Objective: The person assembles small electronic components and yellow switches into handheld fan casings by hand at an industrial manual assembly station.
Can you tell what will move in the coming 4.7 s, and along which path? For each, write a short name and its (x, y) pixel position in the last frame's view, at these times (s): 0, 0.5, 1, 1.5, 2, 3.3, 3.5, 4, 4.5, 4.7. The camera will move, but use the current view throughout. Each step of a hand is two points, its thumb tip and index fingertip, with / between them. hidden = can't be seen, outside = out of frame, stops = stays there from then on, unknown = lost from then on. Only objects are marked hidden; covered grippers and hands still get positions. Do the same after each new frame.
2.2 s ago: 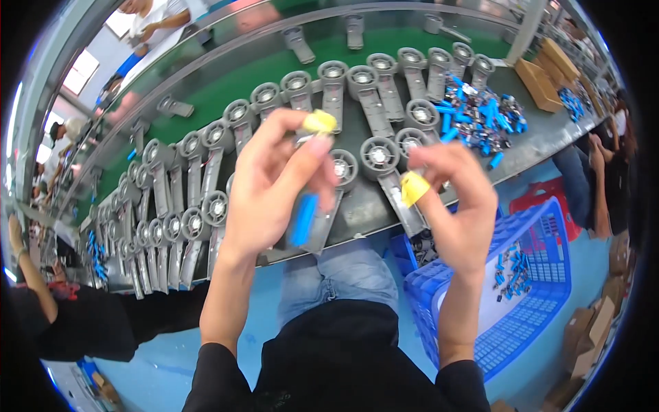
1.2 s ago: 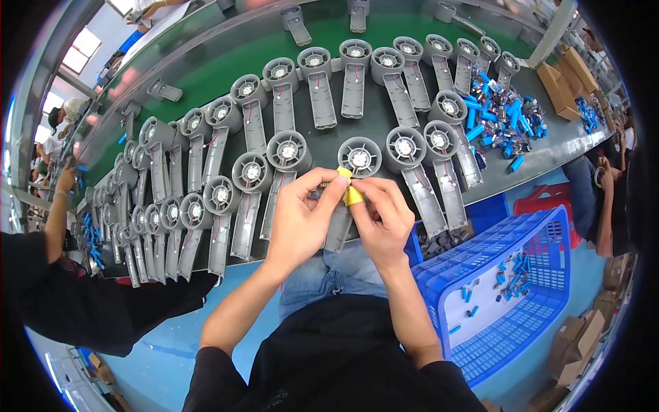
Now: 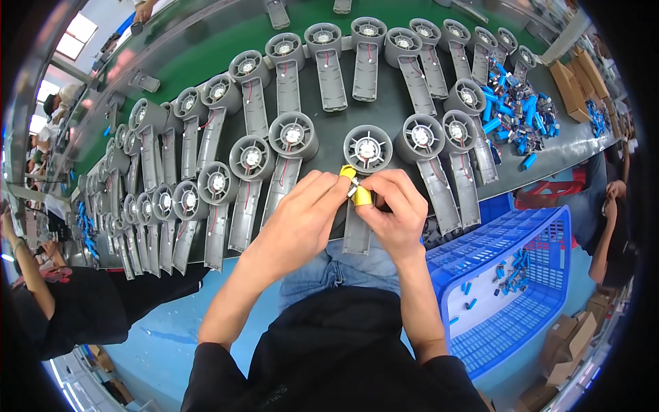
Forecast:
gray fan casing: (364, 180) (360, 181) (360, 183) (364, 179) (166, 45) (136, 76) stops
gray fan casing: (145, 81) (145, 81) (145, 81) (145, 81) (145, 81) (195, 160) (350, 211) (368, 189) stops
blue battery with circuit board: (351, 192) (350, 195) (353, 196) (352, 169) (179, 68) (123, 97) stops
blue battery with circuit board: hidden hidden hidden hidden hidden hidden hidden (446, 195) (396, 198) (381, 199)
left hand: (332, 208)/(348, 182) (326, 210)/(347, 187) (332, 206)/(351, 188) (338, 177)/(346, 162) (165, 47)/(169, 50) (187, 170)/(154, 96) (355, 204)/(341, 149) (410, 208)/(404, 129) (355, 222)/(358, 203) (359, 213)/(361, 201)
right hand: (361, 195)/(367, 183) (359, 196)/(365, 187) (360, 199)/(366, 189) (375, 222)/(385, 184) (190, 48)/(198, 44) (521, 115)/(524, 113) (525, 107)/(528, 95) (485, 177)/(483, 143) (408, 216)/(402, 198) (387, 220)/(382, 199)

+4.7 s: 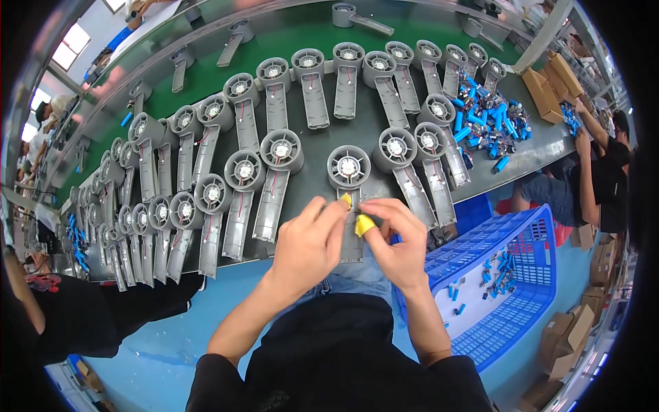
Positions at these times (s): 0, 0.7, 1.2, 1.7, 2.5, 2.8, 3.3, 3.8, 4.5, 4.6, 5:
gray fan casing: (349, 194) (346, 195) (346, 194) (347, 192) (348, 190) (346, 193) (345, 190) (243, 59) (190, 57) stops
gray fan casing: (180, 67) (180, 67) (180, 67) (180, 67) (180, 67) (180, 67) (180, 67) (180, 67) (130, 107) (128, 109) (99, 89)
blue battery with circuit board: (359, 204) (325, 211) (329, 208) (330, 211) (326, 242) (322, 244) (323, 236) (212, 110) (172, 86) stops
left hand: (344, 220)/(345, 208) (317, 215)/(319, 193) (324, 213)/(324, 198) (324, 216)/(326, 198) (323, 217)/(334, 198) (321, 218)/(335, 200) (322, 214)/(330, 195) (216, 64)/(233, 58) (133, 100)/(122, 90) (132, 104)/(123, 92) (96, 84)/(86, 72)
right hand: (369, 225)/(364, 206) (344, 213)/(344, 199) (343, 212)/(343, 199) (342, 213)/(346, 198) (343, 211)/(349, 199) (339, 213)/(349, 202) (349, 222)/(356, 203) (277, 75)/(279, 59) (255, 45)/(255, 35) (278, 35)/(276, 25) (494, 103)/(491, 97)

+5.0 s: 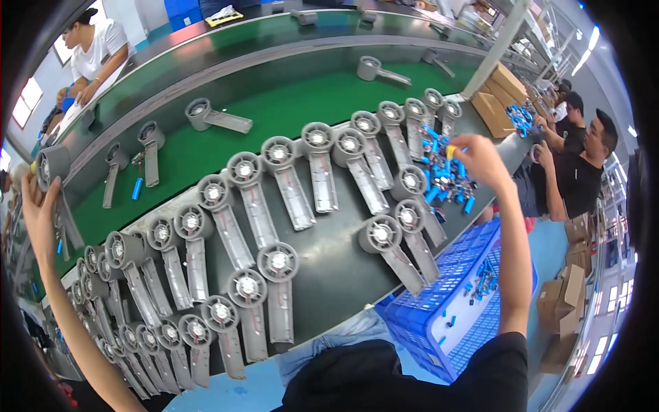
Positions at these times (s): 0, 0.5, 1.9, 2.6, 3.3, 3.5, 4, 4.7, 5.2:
gray fan casing: (57, 191) (349, 305) (337, 288) (340, 288) (340, 289) (341, 290) stops
blue battery with circuit board: hidden hidden hidden (316, 289) (328, 310) (329, 311) (333, 315) stops
left hand: (53, 184)/(39, 165) (341, 293)/(315, 259) (336, 313)/(337, 303) (318, 300)/(312, 283) (320, 300)/(318, 290) (321, 299)/(320, 291) (320, 302)/(322, 291) (317, 313)/(318, 303) (312, 319)/(322, 300)
right hand: (455, 150)/(450, 143) (451, 195)/(448, 179) (371, 290)/(364, 278) (336, 289)/(336, 281) (338, 292)/(337, 283) (339, 292)/(338, 284) (340, 292)/(340, 282) (333, 302)/(337, 294) (334, 301)/(339, 293)

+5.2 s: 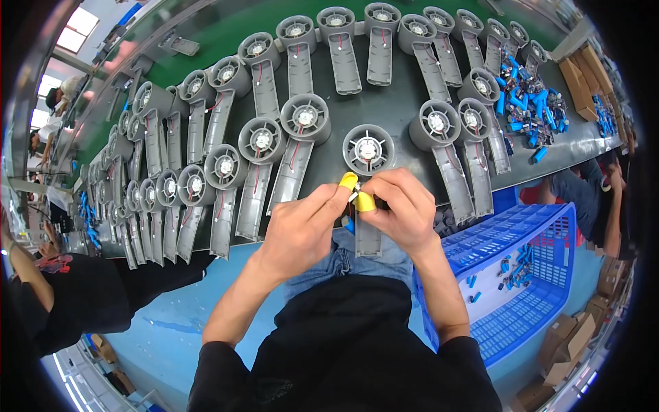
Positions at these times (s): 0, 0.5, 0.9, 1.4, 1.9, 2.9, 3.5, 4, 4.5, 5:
gray fan casing: (368, 180) (365, 180) (366, 180) (105, 60) (182, 27) (132, 69) stops
gray fan casing: (115, 93) (115, 93) (115, 93) (115, 93) (115, 93) (110, 113) (53, 83) (367, 161) stops
blue battery with circuit board: (349, 219) (345, 220) (345, 219) (206, 111) (118, 88) stops
blue battery with circuit board: hidden hidden hidden hidden hidden hidden hidden hidden (512, 69) (537, 84)
left hand: (328, 214)/(346, 190) (326, 212)/(346, 188) (338, 199)/(348, 177) (254, 47)/(261, 33) (150, 47)/(151, 51) (115, 128)/(109, 125) (70, 151)/(64, 134) (364, 230)/(358, 193) (356, 200)/(336, 174) (351, 166)/(342, 156)
right hand: (360, 198)/(368, 186) (355, 201)/(366, 184) (377, 203)/(388, 178) (343, 67)/(340, 49) (235, 29)/(243, 32) (561, 129)/(554, 115) (531, 75)/(529, 67) (499, 60)/(502, 48) (532, 66)/(538, 53) (555, 82)/(564, 71)

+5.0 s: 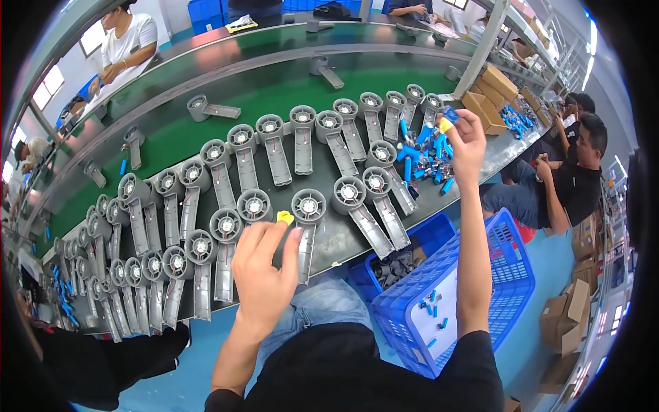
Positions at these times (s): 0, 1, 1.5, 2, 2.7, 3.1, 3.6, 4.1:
blue battery with circuit board: (428, 132) (270, 257) hidden hidden (286, 258) (301, 276) (301, 279) (303, 282)
left hand: (291, 232)/(285, 226) (265, 244)/(272, 224) (296, 254)/(291, 246) (291, 250)/(292, 242) (293, 263)/(288, 247) (295, 258)/(292, 247) stops
right hand: (443, 123)/(449, 111) (340, 242)/(334, 221) (320, 242)/(310, 231) (310, 243)/(301, 232) (314, 252)/(310, 240) (314, 252)/(310, 239) (313, 250)/(310, 237) (312, 255)/(311, 241)

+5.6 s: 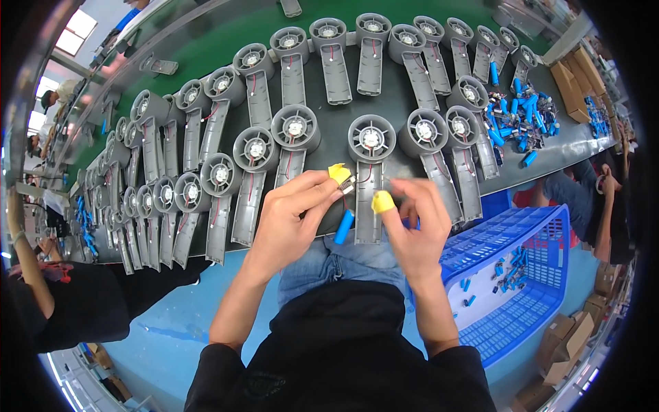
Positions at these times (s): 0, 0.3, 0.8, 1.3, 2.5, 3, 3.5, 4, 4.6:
gray fan casing: (370, 170) (327, 109) (180, 28) (154, 56) stops
gray fan casing: (101, 110) (101, 110) (101, 110) (101, 110) (121, 74) (372, 162) (385, 151) stops
gray fan casing: (292, 147) (292, 147) (292, 147) (292, 147) (292, 147) (292, 147) (325, 161) (302, 159) (299, 158)
blue battery with circuit board: (344, 224) (303, 157) (176, 48) (150, 77) (150, 77) (150, 77) (150, 77) hidden hidden
blue battery with circuit board: hidden hidden hidden hidden hidden hidden hidden (493, 147) (430, 218)
left hand: (333, 195)/(339, 183) (296, 121)/(316, 108) (189, 27)/(193, 33) (104, 114)/(100, 118) (124, 165)/(119, 142) (363, 267)/(381, 249) (319, 206)/(308, 173) (295, 196)/(277, 168) (394, 212)/(411, 186)
right hand: (375, 205)/(381, 187) (388, 173)/(385, 149) (231, 30)/(236, 34) (300, 13)/(293, 7) (323, 56)/(310, 94) (385, 202)/(369, 196) (382, 208)/(404, 176) (506, 162)/(508, 150) (486, 180)/(467, 162)

